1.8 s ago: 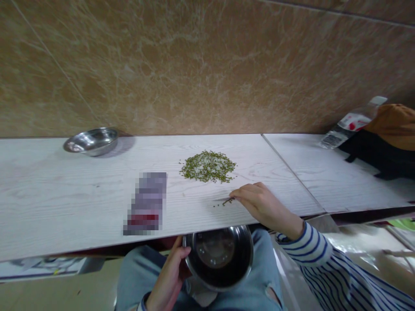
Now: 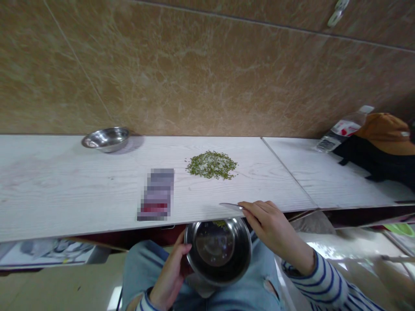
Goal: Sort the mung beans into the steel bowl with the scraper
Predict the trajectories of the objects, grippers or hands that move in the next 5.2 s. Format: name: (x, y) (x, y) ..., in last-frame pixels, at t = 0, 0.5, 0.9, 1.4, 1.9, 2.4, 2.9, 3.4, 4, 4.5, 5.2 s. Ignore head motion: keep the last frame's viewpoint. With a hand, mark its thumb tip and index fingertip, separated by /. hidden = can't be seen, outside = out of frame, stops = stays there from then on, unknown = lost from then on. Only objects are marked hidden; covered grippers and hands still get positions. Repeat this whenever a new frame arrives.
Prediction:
deep steel bowl: (218, 251) (216, 247) (219, 244) (218, 244) (217, 243) (219, 242) (221, 242) stops
small translucent scraper: (231, 206) (244, 174) (256, 171) (246, 172) (235, 175) (239, 160) (242, 166) (239, 173) (245, 178) (243, 179) (242, 173)
left hand: (189, 241)/(190, 226) (189, 236)/(190, 222) (194, 231)/(193, 220) (193, 229)/(191, 219) (193, 229)/(190, 220) (194, 229)/(191, 219) (196, 228)/(194, 219) stops
right hand: (246, 212)/(237, 205) (254, 180)/(250, 176) (266, 176)/(262, 172) (256, 176)/(251, 173) (244, 176)/(238, 175) (247, 162)/(243, 161) (250, 167)/(246, 166) (249, 176)/(244, 174) (254, 181)/(249, 179) (254, 182)/(248, 180) (252, 176)/(247, 174)

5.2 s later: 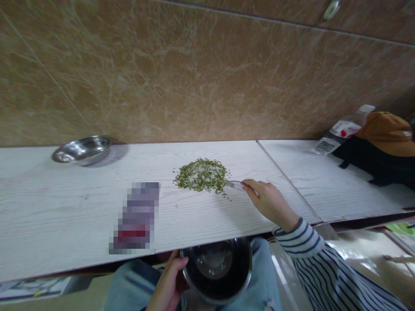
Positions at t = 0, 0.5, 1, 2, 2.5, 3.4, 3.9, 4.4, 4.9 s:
small translucent scraper: (235, 184) (235, 190) (234, 187) (231, 194) (230, 191) (226, 191) (226, 191) (226, 194) (228, 191)
right hand: (246, 188)/(241, 184) (247, 193)/(241, 189) (245, 192)/(239, 188) (242, 195)/(236, 192) (241, 191)/(236, 188) (239, 192)/(232, 188) (237, 193)/(230, 189) (237, 194)/(230, 191) (240, 191)/(234, 189)

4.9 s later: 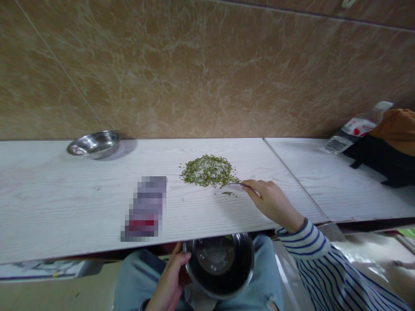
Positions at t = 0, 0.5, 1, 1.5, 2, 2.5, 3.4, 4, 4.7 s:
small translucent scraper: (234, 187) (233, 185) (233, 184) (232, 185) (232, 186) (228, 187) (225, 202) (233, 195) (216, 221)
left hand: (187, 251)/(187, 234) (187, 250)/(187, 234) (187, 250)/(188, 233) (187, 250)/(188, 233) (187, 250)/(187, 233) (185, 251)/(184, 234) (187, 252)/(188, 234) (190, 254)/(190, 234) (185, 261)/(188, 239)
right hand: (246, 188)/(240, 185) (245, 187)/(240, 184) (243, 186)/(238, 183) (244, 187)/(238, 184) (243, 188)/(237, 185) (240, 189)/(234, 185) (238, 198)/(230, 198) (245, 203)/(238, 197) (230, 230)/(220, 223)

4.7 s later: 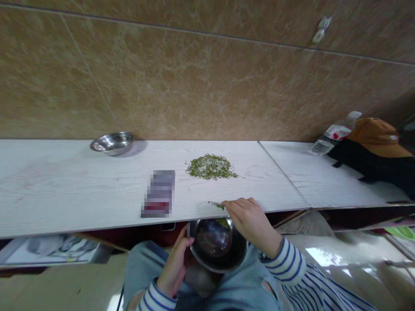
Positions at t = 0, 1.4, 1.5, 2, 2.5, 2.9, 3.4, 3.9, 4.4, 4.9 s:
deep steel bowl: (218, 245) (210, 244) (209, 244) (202, 243) (204, 240) (205, 239) (206, 239) (207, 240) stops
small translucent scraper: (217, 204) (225, 185) (226, 181) (212, 168) (218, 162) (219, 162) (210, 174) (211, 166) (217, 162) (220, 166)
left hand: (192, 237)/(193, 222) (183, 238)/(184, 223) (182, 236)/(184, 223) (176, 233)/(175, 221) (178, 228)/(179, 216) (179, 227)/(180, 216) (181, 229)/(179, 220) (183, 229)/(180, 221) (183, 229)/(182, 220) (185, 228)/(184, 219)
right hand: (228, 210)/(221, 205) (233, 191)/(229, 186) (234, 185)/(230, 181) (218, 171)/(216, 169) (224, 164)/(223, 164) (225, 164)/(223, 163) (218, 173)/(215, 173) (218, 166)/(216, 166) (224, 162)/(224, 162) (226, 167)/(225, 167)

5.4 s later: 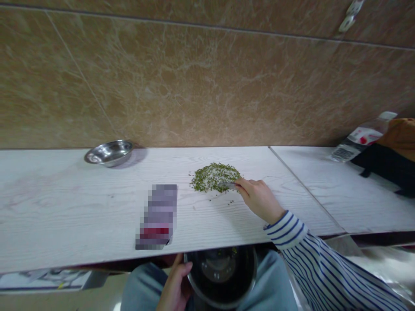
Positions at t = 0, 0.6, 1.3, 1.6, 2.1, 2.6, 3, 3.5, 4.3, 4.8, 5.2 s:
small translucent scraper: (230, 185) (234, 188) (238, 191) (238, 192) (237, 194) (236, 198) (237, 199) (235, 203) (235, 194) (234, 199) (234, 199)
right hand: (237, 186)/(235, 185) (240, 188)/(238, 187) (248, 194)/(245, 192) (249, 196)/(246, 194) (247, 196)/(244, 194) (247, 199)/(244, 198) (247, 200)/(244, 199) (247, 206)/(243, 204) (246, 197)/(243, 195) (245, 201)/(241, 199) (244, 200)/(241, 198)

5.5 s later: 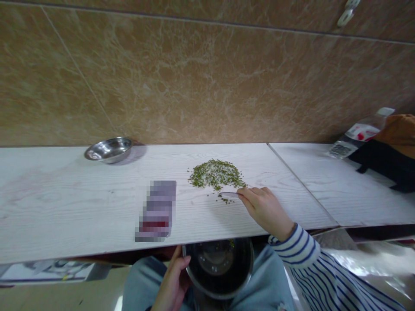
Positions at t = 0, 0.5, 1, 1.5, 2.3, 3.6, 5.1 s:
small translucent scraper: (230, 194) (230, 194) (228, 195) (230, 192) (229, 179) (233, 192) (237, 196)
right hand: (240, 196)/(237, 194) (242, 196)/(238, 195) (240, 196)/(236, 195) (241, 194)/(238, 193) (237, 181)/(236, 180) (244, 194)/(241, 193) (248, 199)/(244, 198)

